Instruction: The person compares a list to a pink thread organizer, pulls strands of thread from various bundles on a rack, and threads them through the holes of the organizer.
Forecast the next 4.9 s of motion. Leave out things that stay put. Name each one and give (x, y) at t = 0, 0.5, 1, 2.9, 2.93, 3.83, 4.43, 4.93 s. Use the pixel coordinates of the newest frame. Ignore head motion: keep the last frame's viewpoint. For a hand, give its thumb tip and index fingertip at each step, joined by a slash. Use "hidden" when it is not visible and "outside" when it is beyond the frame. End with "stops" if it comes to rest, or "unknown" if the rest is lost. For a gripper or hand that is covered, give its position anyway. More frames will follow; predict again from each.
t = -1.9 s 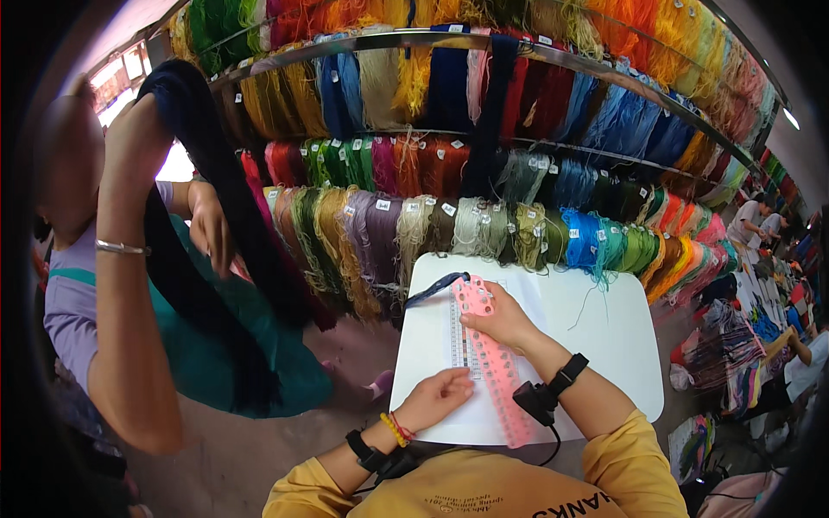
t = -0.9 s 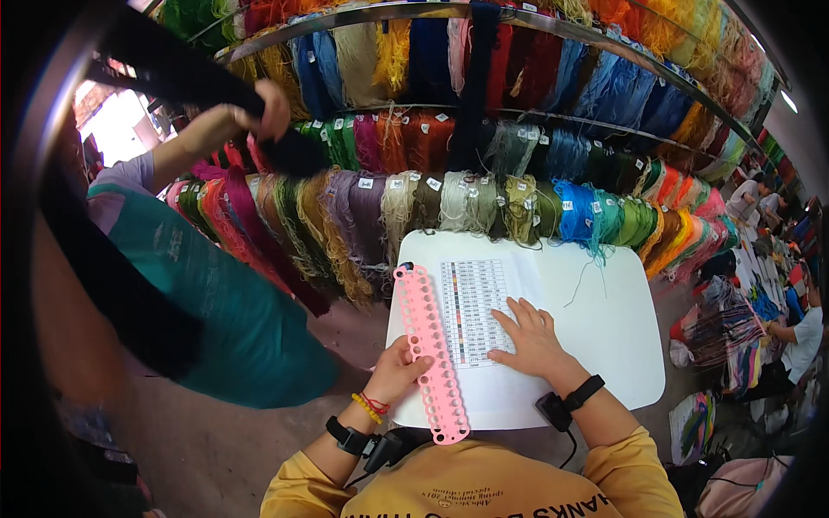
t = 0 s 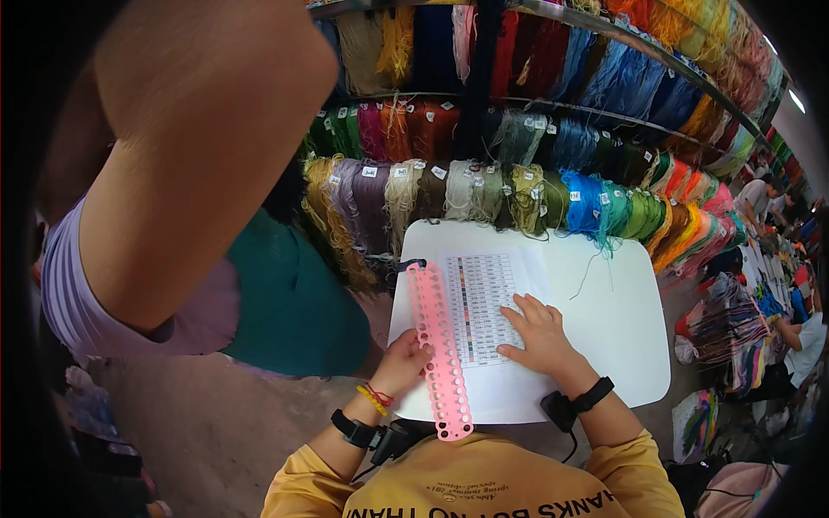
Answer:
left hand: (432, 349)/(432, 337) (434, 353)/(432, 341) (436, 345)/(438, 338) (427, 303)/(428, 301) stops
right hand: (502, 350)/(506, 311) (472, 347)/(471, 316) (450, 311)/(453, 306) (474, 307)/(476, 283) (474, 307)/(476, 283) (481, 252)/(481, 229) (478, 305)/(475, 287) (477, 305)/(478, 287)

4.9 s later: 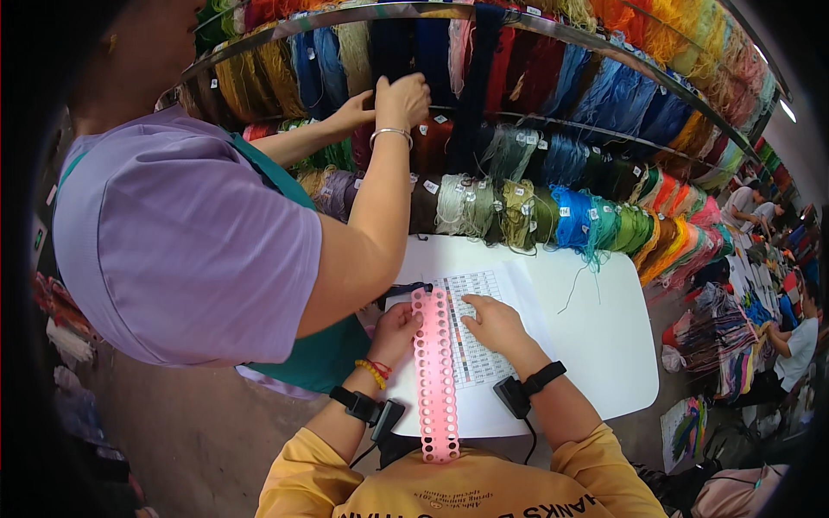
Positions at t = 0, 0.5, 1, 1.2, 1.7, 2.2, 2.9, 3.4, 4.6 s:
pink thread organizer: (435, 373) (436, 374) (433, 375) (432, 376) (433, 377) (434, 376) (437, 373) (434, 352) (434, 352)
left hand: (420, 316)/(420, 312) (420, 317)/(422, 310) (416, 320)/(412, 306) (415, 321)/(410, 310) (417, 323)/(407, 311) (417, 323)/(407, 310) (428, 369)/(429, 344) (435, 372)/(440, 349) (409, 384)/(417, 361)
right hand: (467, 319)/(468, 301) (470, 321)/(469, 301) (469, 321)/(465, 300) (468, 328)/(463, 309) (473, 358)/(469, 333) (478, 355)/(475, 330) (475, 354)/(472, 329) (490, 350)/(489, 328) (621, 179)/(621, 181)

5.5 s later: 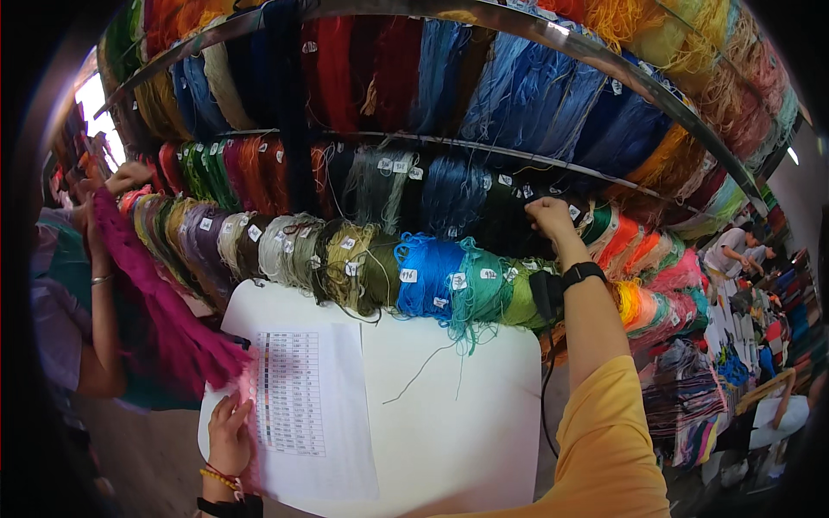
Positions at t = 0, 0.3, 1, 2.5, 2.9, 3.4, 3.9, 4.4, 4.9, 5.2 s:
dark thread strand: hidden hidden hidden (443, 357) (438, 487) outside (159, 477) (174, 458) (294, 409) (335, 394)
right hand: (525, 208)/(527, 213) (536, 214)/(534, 213) (528, 210)/(527, 216) (477, 365)/(482, 362) (480, 495)/(481, 491) (346, 505)/(346, 500) (171, 491)/(172, 482) (192, 487)/(163, 434) (380, 360)/(391, 317) (250, 380)/(249, 357)

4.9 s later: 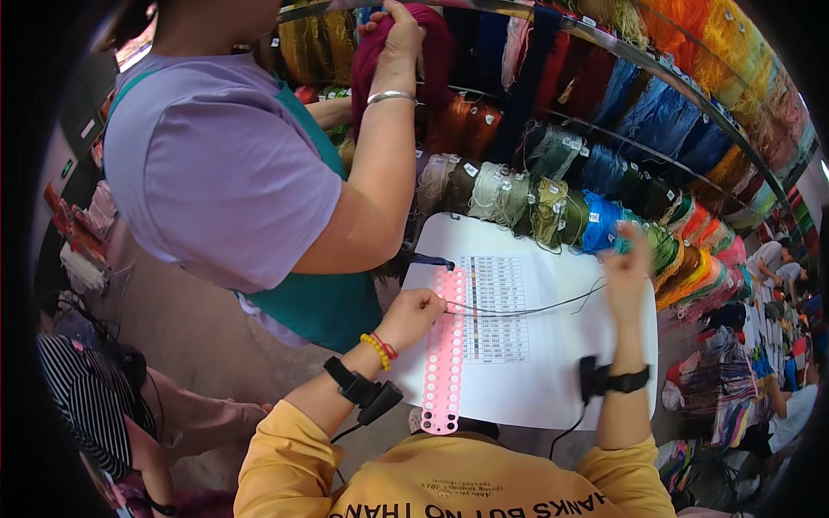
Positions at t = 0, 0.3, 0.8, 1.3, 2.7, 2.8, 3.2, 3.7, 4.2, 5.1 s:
pink thread organizer: (446, 350) (446, 350) (448, 352) (452, 351) (467, 285) (474, 282) (499, 324) (448, 340) (450, 336) (452, 334)
dark thread strand: (521, 312) (543, 304) (535, 303) (535, 301) (360, 294) (358, 294) (427, 271) hidden hidden hidden
left hand: (441, 306)/(437, 313) (448, 281)/(449, 292) (437, 274)/(438, 278) (439, 275)/(442, 279) (268, 314)/(273, 327) (253, 316)/(258, 329) (311, 355)/(303, 335) (443, 329)/(441, 325) (441, 324)/(430, 306) (452, 345)/(455, 315)
right hand: (604, 263)/(615, 232) (447, 301)/(445, 279) (457, 277)/(459, 275) (452, 277)/(454, 273) (471, 307)/(493, 276) (478, 304)/(501, 274) (489, 300)/(499, 281) (507, 320)/(505, 304) (513, 355)/(509, 336) (505, 349)/(505, 323)

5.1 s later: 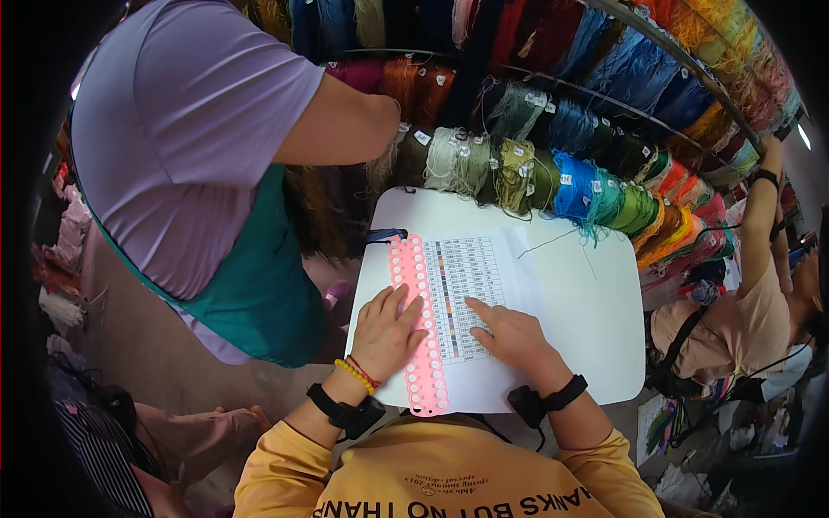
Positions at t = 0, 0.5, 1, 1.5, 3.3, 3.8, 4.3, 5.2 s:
left hand: (420, 334)/(419, 302) (422, 336)/(419, 303) (422, 335)/(421, 303) (327, 383)/(319, 359) (185, 332)/(187, 327) (168, 151)/(171, 151) (214, 104)/(217, 104) (216, 106)/(216, 109)
right hand: (479, 332)/(475, 303) (477, 330)/(472, 300) (478, 328)/(473, 299) (476, 326)/(471, 298) (301, 365)/(304, 350) (321, 324)/(328, 319) (311, 278)/(323, 274) (309, 281)/(324, 276)

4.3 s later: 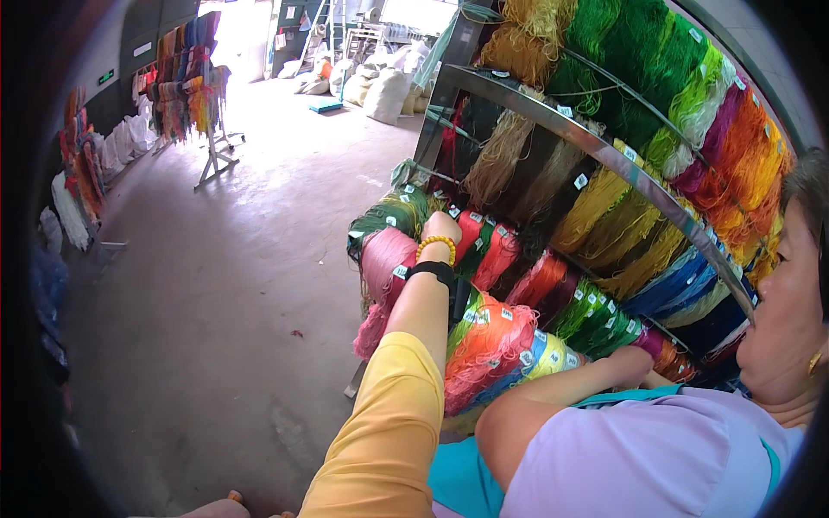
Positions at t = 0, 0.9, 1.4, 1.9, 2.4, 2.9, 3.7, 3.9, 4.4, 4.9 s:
dark green thread strand: hidden hidden hidden (431, 255) (360, 441) outside (594, 513) (613, 511) (663, 505) (653, 493)
left hand: (448, 224)/(450, 227) (449, 228)/(447, 232) (450, 232)/(442, 228) (426, 262)/(426, 265) outside/(361, 516) outside (561, 513)/(557, 513) (552, 486)/(547, 490) (539, 483)/(537, 476) (618, 492)/(613, 492)
right hand: (555, 498)/(551, 491) (550, 500)/(549, 491) (548, 507)/(550, 498) outside outside outside (632, 506)/(628, 508) (704, 473)/(697, 476) (755, 471)/(751, 474) (735, 471)/(734, 467)

